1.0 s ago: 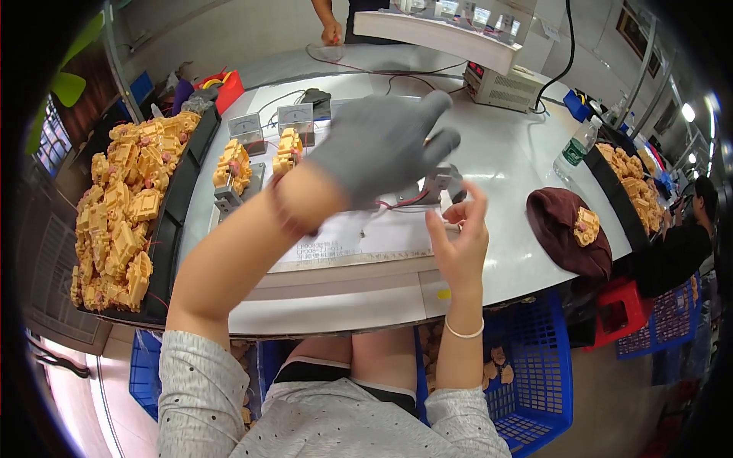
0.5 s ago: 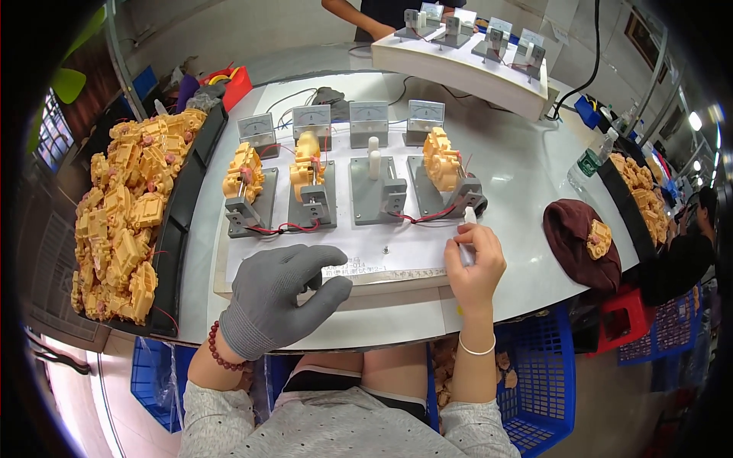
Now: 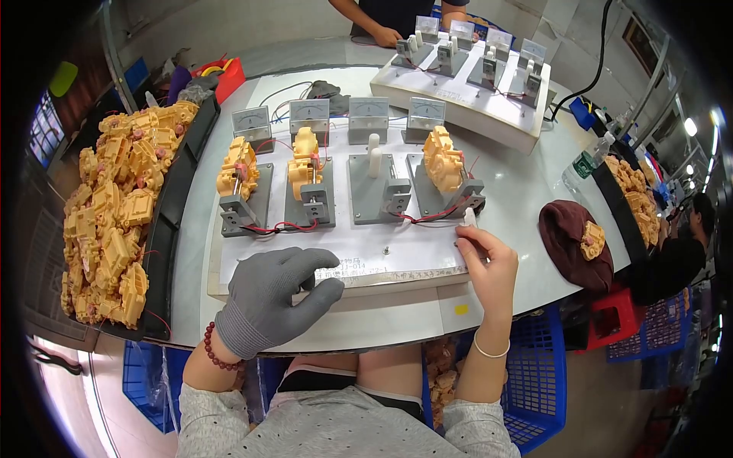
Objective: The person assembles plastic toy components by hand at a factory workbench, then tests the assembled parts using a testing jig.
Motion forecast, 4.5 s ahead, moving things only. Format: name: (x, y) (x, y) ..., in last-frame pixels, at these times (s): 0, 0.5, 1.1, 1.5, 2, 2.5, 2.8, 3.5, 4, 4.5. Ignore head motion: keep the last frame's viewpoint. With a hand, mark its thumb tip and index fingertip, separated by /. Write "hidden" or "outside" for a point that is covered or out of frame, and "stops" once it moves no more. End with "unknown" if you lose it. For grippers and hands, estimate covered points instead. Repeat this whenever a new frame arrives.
white testing jig with four meters: (341, 212) (341, 212) (341, 212) (341, 212) (341, 212) (342, 207) (328, 195) (287, 152) stops
yellow plastic toy gearbox: (442, 159) (442, 159) (442, 159) (442, 159) (442, 159) (442, 159) (442, 159) (442, 159) (342, 93) (275, 61)
small white plastic piece: (468, 218) (469, 222) (471, 220) (471, 217) (406, 225) (406, 225) hidden hidden hidden hidden
left hand: (337, 286)/(329, 268) (325, 299)/(316, 279) (305, 298)/(297, 279) (291, 310)/(287, 291) (245, 316)/(236, 290) (242, 306)/(208, 271) (241, 282)/(207, 245) (342, 132)/(331, 121) (398, 95)/(391, 82) (287, 65)/(285, 73)
right hand: (464, 243)/(463, 234) (464, 249)/(462, 243) (465, 244)/(466, 238) (473, 249)/(475, 232) (477, 304)/(493, 268) (475, 280)/(486, 250) (441, 280)/(468, 237) (404, 176)/(417, 142) (382, 153)/(387, 135) (347, 82)/(345, 86)

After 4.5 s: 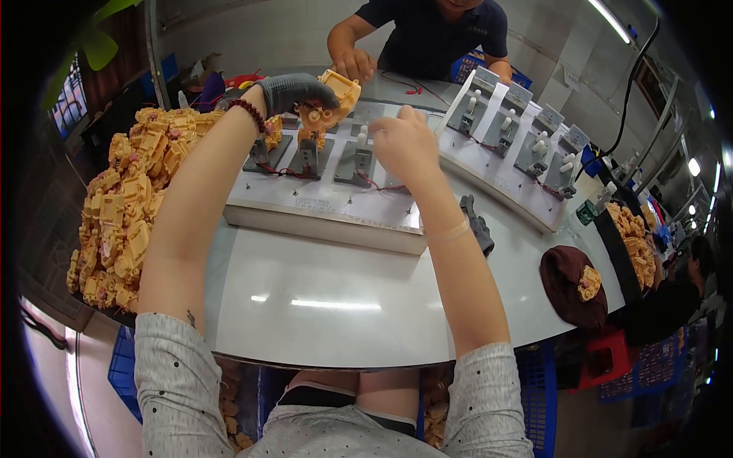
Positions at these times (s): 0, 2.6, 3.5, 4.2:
yellow plastic toy gearbox: (329, 101) (280, 326) (287, 298) (354, 266)
yellow plastic toy gearbox: (270, 132) hidden (293, 225) (266, 259)
left hand: (332, 103)/(328, 109) (272, 104)/(263, 101) (291, 210)/(285, 216) (285, 275)/(262, 232)
right hand: (385, 128)/(381, 131) (273, 119)/(273, 109) (295, 295)/(297, 250) (350, 281)/(355, 231)

